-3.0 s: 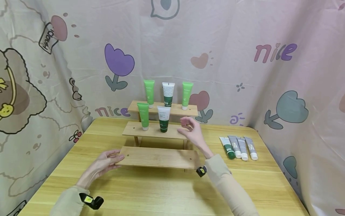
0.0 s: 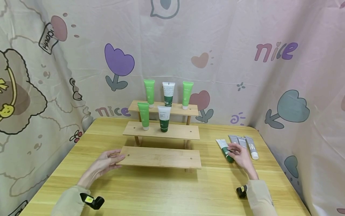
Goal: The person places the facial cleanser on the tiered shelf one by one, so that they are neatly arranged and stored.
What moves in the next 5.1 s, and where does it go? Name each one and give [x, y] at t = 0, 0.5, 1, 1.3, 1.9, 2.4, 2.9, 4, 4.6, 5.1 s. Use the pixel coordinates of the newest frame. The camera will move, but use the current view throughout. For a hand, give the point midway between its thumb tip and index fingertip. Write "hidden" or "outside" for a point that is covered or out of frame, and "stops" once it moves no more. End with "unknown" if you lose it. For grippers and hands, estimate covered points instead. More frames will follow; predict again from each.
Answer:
white and dark green cleanser tube: [225, 149] [224, 149] [223, 150] [223, 149] [222, 149] [221, 148] [221, 145] [220, 137] [218, 132] [214, 129]
right hand: [226, 151] [226, 150] [225, 152] [224, 152] [223, 152] [223, 152] [223, 150] [220, 142] [217, 137] [213, 133]

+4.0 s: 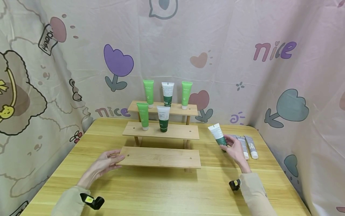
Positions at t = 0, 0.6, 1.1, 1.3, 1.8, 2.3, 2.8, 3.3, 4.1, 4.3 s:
white and dark green cleanser tube: [219, 136] [217, 132] [213, 128] [211, 127] [207, 124] [203, 122] [198, 120] [193, 119] [188, 120] [187, 120]
right hand: [220, 141] [217, 137] [212, 133] [209, 132] [205, 129] [201, 126] [195, 124] [190, 123] [184, 123] [183, 123]

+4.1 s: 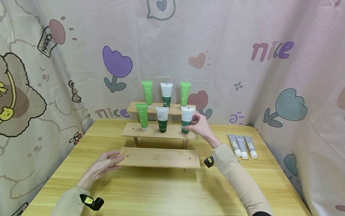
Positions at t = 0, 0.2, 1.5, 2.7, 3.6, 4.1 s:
right hand: [183, 123] [182, 123] [180, 124] [191, 127] [219, 142] [228, 147]

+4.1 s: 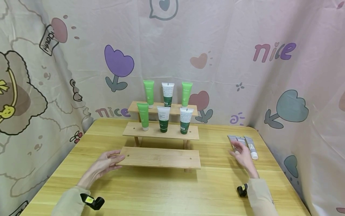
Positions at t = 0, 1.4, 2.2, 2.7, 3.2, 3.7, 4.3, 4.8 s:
gray cleanser tube with white cap: [233, 140] [233, 145] [225, 148] [225, 150] [225, 150] [225, 149] [225, 147] [225, 145]

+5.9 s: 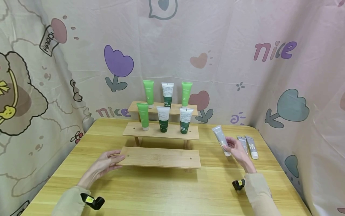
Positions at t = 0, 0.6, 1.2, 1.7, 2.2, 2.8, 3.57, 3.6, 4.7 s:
gray cleanser tube with white cap: [222, 140] [219, 136] [214, 135] [209, 134] [203, 135] [190, 136] [174, 138] [174, 138] [154, 139]
right hand: [221, 144] [218, 140] [212, 139] [207, 138] [200, 139] [186, 140] [171, 141] [170, 141] [150, 141]

